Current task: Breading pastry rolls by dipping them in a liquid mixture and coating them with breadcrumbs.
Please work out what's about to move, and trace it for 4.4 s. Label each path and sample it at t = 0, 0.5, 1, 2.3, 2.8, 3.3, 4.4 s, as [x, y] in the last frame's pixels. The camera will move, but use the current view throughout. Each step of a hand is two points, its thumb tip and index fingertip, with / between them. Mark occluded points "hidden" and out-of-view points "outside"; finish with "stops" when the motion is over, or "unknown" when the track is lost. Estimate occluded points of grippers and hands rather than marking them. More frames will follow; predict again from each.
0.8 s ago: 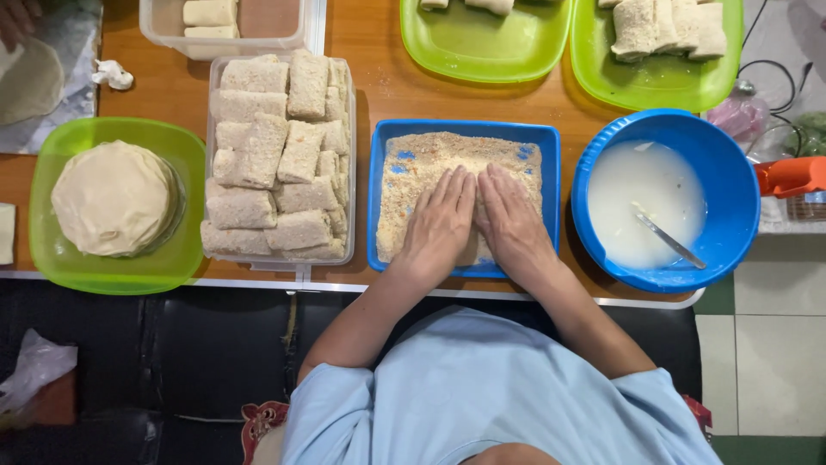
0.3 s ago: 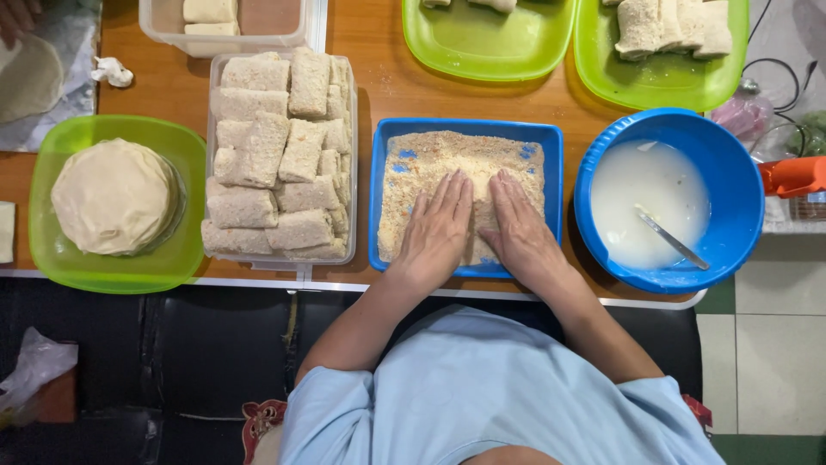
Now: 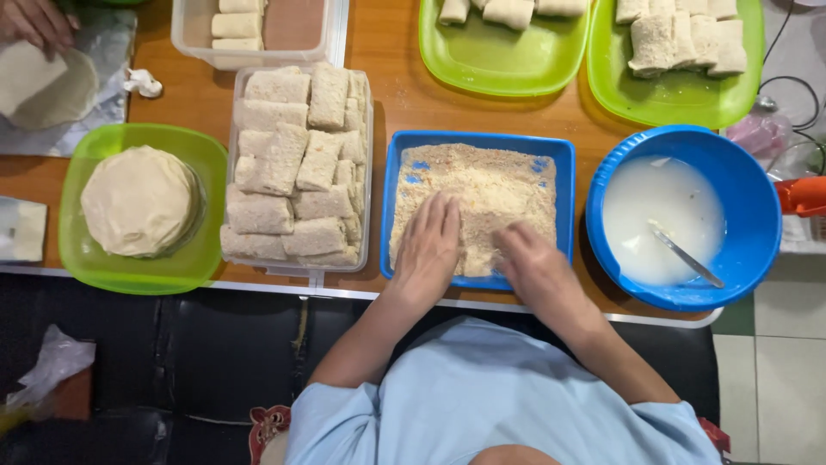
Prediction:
breadcrumb-coated pastry roll: [478, 230] hidden hidden [482, 216] [500, 213] [488, 210] [489, 222]
left hand: [448, 242]/[455, 195] [452, 233]/[464, 210] [477, 232]/[493, 191] [481, 238]/[475, 190] [481, 218]/[479, 192] [429, 233]/[436, 188] [468, 224]/[481, 200]
right hand: [497, 259]/[496, 230] [475, 239]/[470, 228] [506, 228]/[505, 197] [489, 236]/[484, 193] [513, 262]/[517, 241] [449, 252]/[437, 240] [487, 237]/[495, 207]

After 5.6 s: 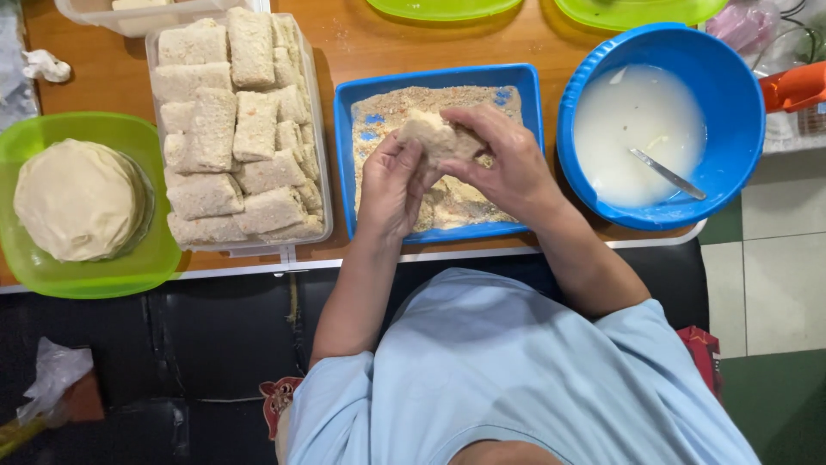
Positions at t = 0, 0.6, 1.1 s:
left hand: [413, 142]/[425, 128] [417, 143]/[420, 126] [431, 151]/[428, 129]
right hand: [443, 163]/[448, 116] [459, 167]/[469, 131] [452, 168]/[458, 124]

